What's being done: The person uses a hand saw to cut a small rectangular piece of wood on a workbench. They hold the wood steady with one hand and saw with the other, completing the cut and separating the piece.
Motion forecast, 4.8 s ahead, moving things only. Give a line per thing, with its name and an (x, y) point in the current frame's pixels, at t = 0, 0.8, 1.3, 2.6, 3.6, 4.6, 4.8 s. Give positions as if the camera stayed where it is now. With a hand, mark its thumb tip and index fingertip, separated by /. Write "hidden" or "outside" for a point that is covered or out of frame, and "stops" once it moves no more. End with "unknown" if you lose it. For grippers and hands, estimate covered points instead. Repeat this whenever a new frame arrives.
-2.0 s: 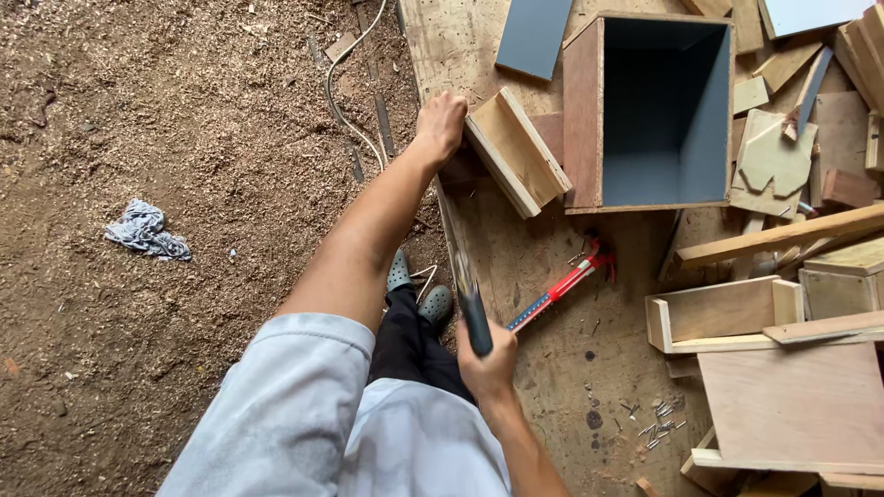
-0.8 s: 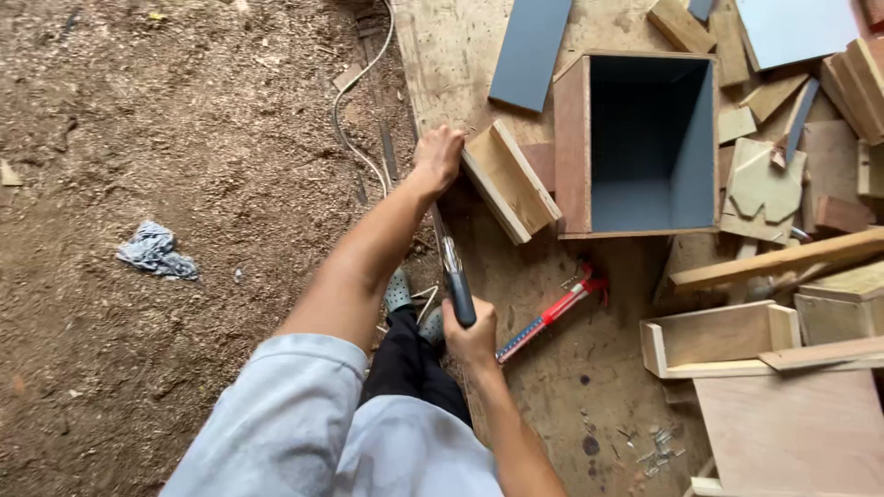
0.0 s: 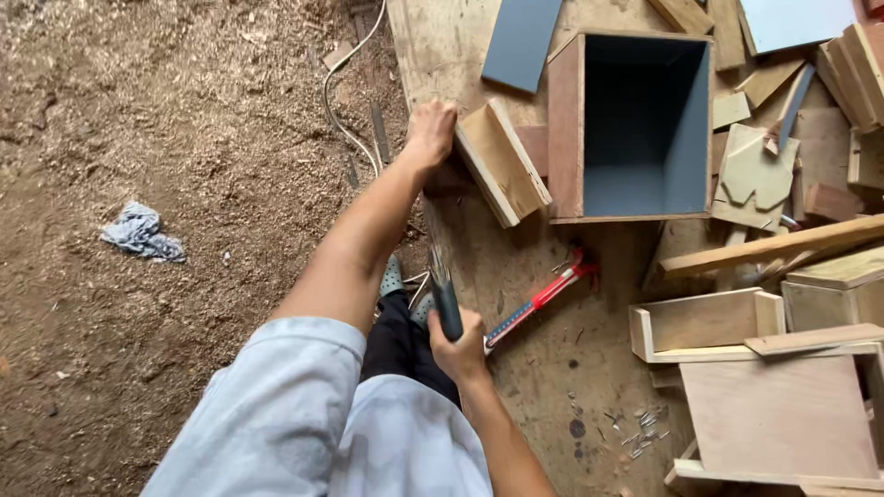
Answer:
hand saw with dark handle: (437, 265) (450, 293) (448, 288) (447, 280) (449, 262) (461, 220) (504, 216)
small plywood strip, brown with one blue-grey face: (517, 152) (517, 152) (517, 152) (517, 152) (517, 152) (446, 163) (458, 143)
left hand: (446, 129)/(453, 129) (435, 133)/(444, 128) (435, 132)/(442, 132) (431, 137)/(437, 135) (415, 115)/(410, 109) (435, 185)/(422, 189) (436, 158)/(428, 162)
right hand: (437, 320)/(446, 339) (439, 336)/(448, 356) (445, 337)/(450, 347) (444, 331)/(448, 346) (459, 333)/(459, 341) (480, 321)/(482, 340) (506, 320)/(505, 328)

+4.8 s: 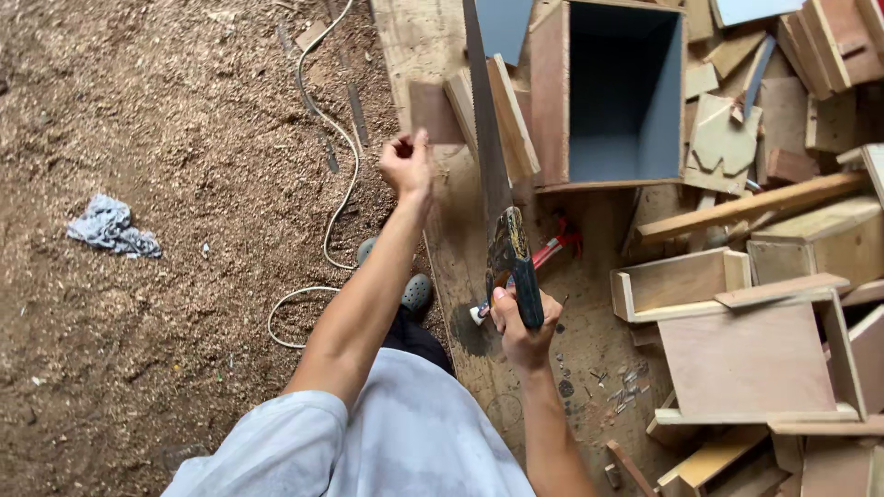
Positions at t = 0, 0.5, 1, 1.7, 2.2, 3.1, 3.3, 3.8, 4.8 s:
hand saw with dark handle: (497, 186) (542, 160) (515, 140) (504, 100) (518, 89) (532, 80) (533, 100) (511, 93) (550, 149)
small plywood strip, brown with one blue-grey face: (442, 113) outside (458, 65) (411, 73) (424, 122) (418, 83) (424, 77) (391, 36) (416, 116)
left hand: (420, 129)/(412, 134) outside (497, 99)/(501, 62) (440, 113)/(463, 52) (458, 155)/(473, 95) (470, 94)/(463, 33) (477, 85)/(467, 47) (448, 34)/(435, 30) (493, 140)/(497, 85)
right hand: (501, 291)/(500, 299) (519, 259)/(513, 271) (493, 228)/(505, 238) (471, 223)/(499, 219) (490, 227)/(524, 207) (519, 179)/(518, 191) (523, 191)/(529, 214) (498, 195)/(508, 215) (543, 240)/(547, 265)

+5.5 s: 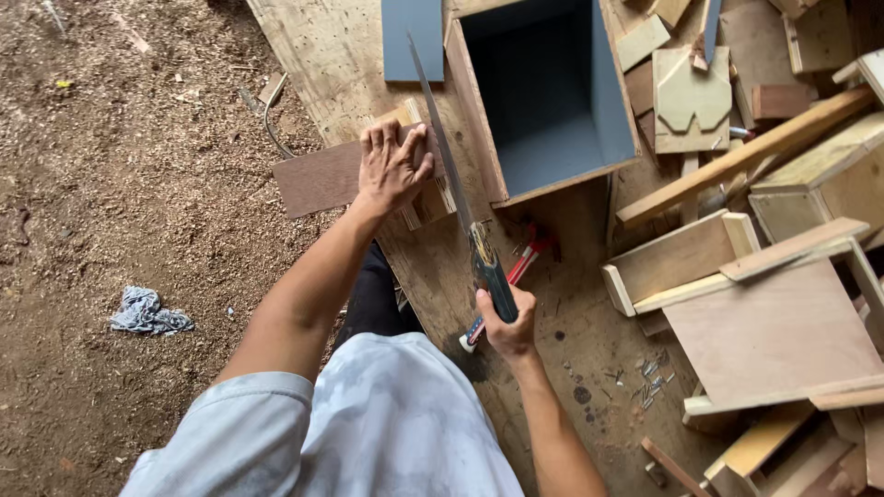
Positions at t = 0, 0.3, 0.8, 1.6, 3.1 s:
hand saw with dark handle: (461, 200) (450, 148) (459, 163) (443, 115) (478, 175)
left hand: (427, 156)/(417, 121) (427, 154)/(420, 131) (427, 152)/(420, 132) (429, 153)/(421, 132) (425, 149)/(398, 114)
right hand: (479, 289)/(482, 303) (474, 250)/(484, 269) (480, 256)/(489, 276) (463, 214)/(469, 235) (497, 276)/(502, 296)

